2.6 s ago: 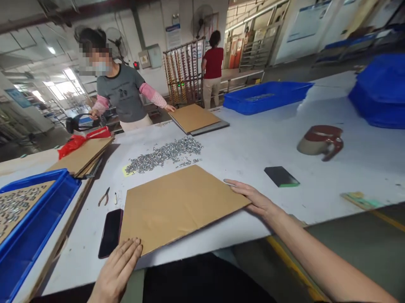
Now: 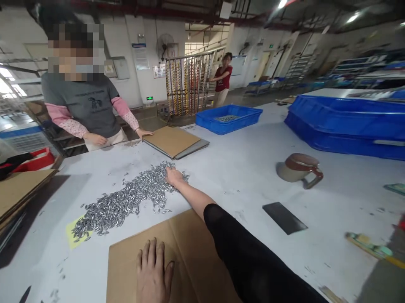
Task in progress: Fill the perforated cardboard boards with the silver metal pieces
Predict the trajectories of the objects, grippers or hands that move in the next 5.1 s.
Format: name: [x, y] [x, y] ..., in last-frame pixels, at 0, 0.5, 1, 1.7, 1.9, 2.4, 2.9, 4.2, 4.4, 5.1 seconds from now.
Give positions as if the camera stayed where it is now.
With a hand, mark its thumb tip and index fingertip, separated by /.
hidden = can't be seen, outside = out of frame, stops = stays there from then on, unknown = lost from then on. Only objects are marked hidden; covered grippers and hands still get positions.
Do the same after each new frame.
handful of silver metal pieces: [171, 174] [171, 184] [159, 290] outside outside [177, 302] [183, 298] [188, 288] [187, 285] [185, 302]
left hand: [165, 262]/[163, 245] [166, 263]/[162, 245] [145, 267]/[148, 255] outside outside outside [164, 299]/[163, 278] outside outside [148, 290]/[153, 275]
right hand: [166, 179]/[167, 171] [163, 185]/[164, 179] [162, 297]/[153, 293] [199, 301]/[187, 293] outside [206, 295]/[189, 276] [203, 283]/[189, 271] outside outside [212, 293]/[199, 289]

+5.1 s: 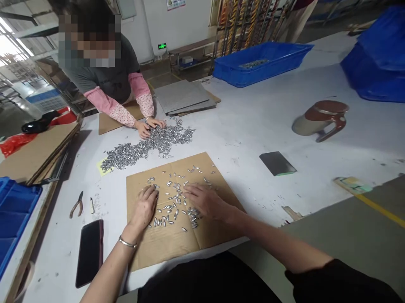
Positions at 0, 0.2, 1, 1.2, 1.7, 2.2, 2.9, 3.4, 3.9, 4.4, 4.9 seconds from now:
handful of silver metal pieces: hidden hidden [175, 139] [176, 141] [177, 143] [146, 180] [174, 162] [204, 162] hidden hidden hidden
left hand: [153, 197]/[156, 191] [150, 193]/[154, 187] [146, 221]/[143, 208] [158, 215]/[156, 201] [142, 212]/[141, 204] [142, 211]/[141, 205] [143, 209]/[143, 204] [144, 207]/[143, 202] [161, 217]/[162, 207] [162, 234]/[166, 222] [155, 210]/[156, 201]
right hand: [195, 201]/[187, 199] [189, 194]/[183, 194] [166, 142]/[171, 137] [169, 143]/[172, 140] [171, 142]/[173, 143] [137, 177]/[139, 177] [172, 168]/[170, 164] [208, 165]/[200, 164] [179, 218]/[172, 219] [212, 212]/[202, 203] [187, 209]/[179, 204]

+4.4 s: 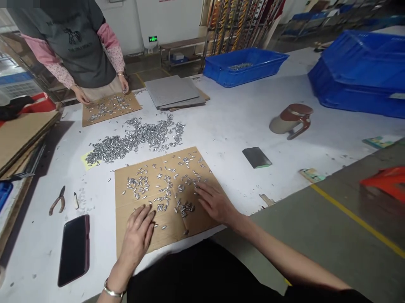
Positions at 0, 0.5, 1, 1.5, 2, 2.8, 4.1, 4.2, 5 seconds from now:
handful of silver metal pieces: [165, 189] [164, 193] [161, 196] [163, 194] [163, 194] [163, 194] [165, 180] [164, 180] [161, 186]
left hand: [152, 226]/[156, 214] [145, 204]/[146, 194] [125, 190]/[128, 184] [110, 180]/[114, 179] [110, 175]/[111, 174] [136, 223]/[131, 208] [143, 223]/[148, 217] [143, 219]/[149, 213] [132, 186]/[137, 181]
right hand: [200, 203]/[191, 195] [177, 201]/[169, 197] [150, 193]/[145, 188] [128, 169]/[129, 168] [151, 173]/[151, 173] [207, 198]/[202, 187] [195, 198]/[188, 198] [195, 196]/[187, 197] [175, 182]/[171, 182]

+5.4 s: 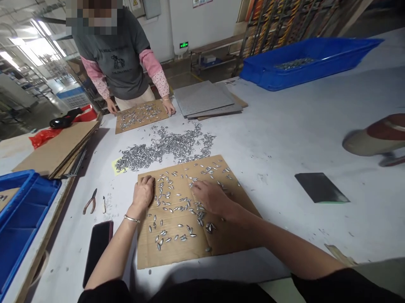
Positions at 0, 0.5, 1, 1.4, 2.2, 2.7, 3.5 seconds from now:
handful of silver metal pieces: [185, 202] [184, 198] [186, 197] [187, 199] [192, 198] [192, 200] [191, 201]
left hand: [150, 183]/[155, 179] [169, 212]/[173, 206] [161, 226]/[164, 220] [147, 235]/[150, 228] [156, 241]/[158, 241] [154, 240]/[156, 244] [158, 256]/[162, 257]
right hand: [198, 194]/[194, 195] [212, 200]/[206, 201] [209, 214]/[203, 213] [210, 214]/[202, 211] [199, 224]/[202, 227] [183, 234]/[181, 240] [166, 246]/[169, 250]

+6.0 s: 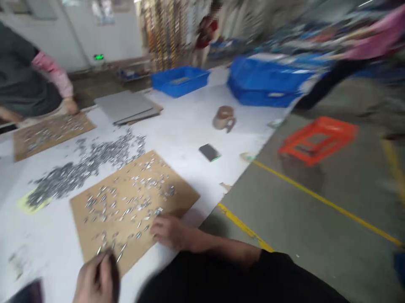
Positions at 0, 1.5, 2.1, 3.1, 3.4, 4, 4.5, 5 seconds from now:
handful of silver metal pieces: [128, 204] [137, 203] [138, 204] stops
right hand: [156, 236]/[158, 241] [152, 232]/[154, 236] [163, 234]/[164, 237] [130, 235]/[132, 237] [132, 238]/[135, 241] [132, 247]/[137, 248] [118, 229]/[120, 231] [120, 234]/[123, 235]

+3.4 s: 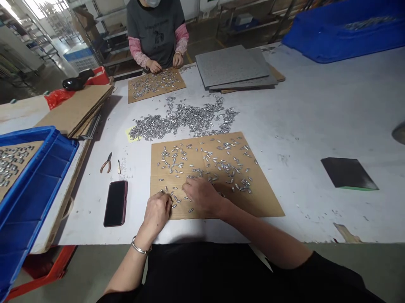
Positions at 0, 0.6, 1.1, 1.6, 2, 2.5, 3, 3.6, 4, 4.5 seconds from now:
left hand: [169, 200]/[171, 204] [156, 193]/[158, 196] [156, 180]/[160, 180] [159, 183]/[162, 184] [159, 181]/[164, 182] [168, 171]/[170, 173] [169, 171]/[172, 174] [165, 178]/[168, 182] [162, 169]/[165, 170] [163, 175]/[165, 179]
right hand: [187, 191]/[188, 195] [184, 197]/[187, 200] [178, 177]/[178, 179] [177, 182]/[179, 184] [179, 175]/[180, 177] [181, 176]/[180, 178] [186, 167]/[188, 171] [176, 176]/[176, 177] [173, 164]/[173, 168] [169, 168]/[170, 169]

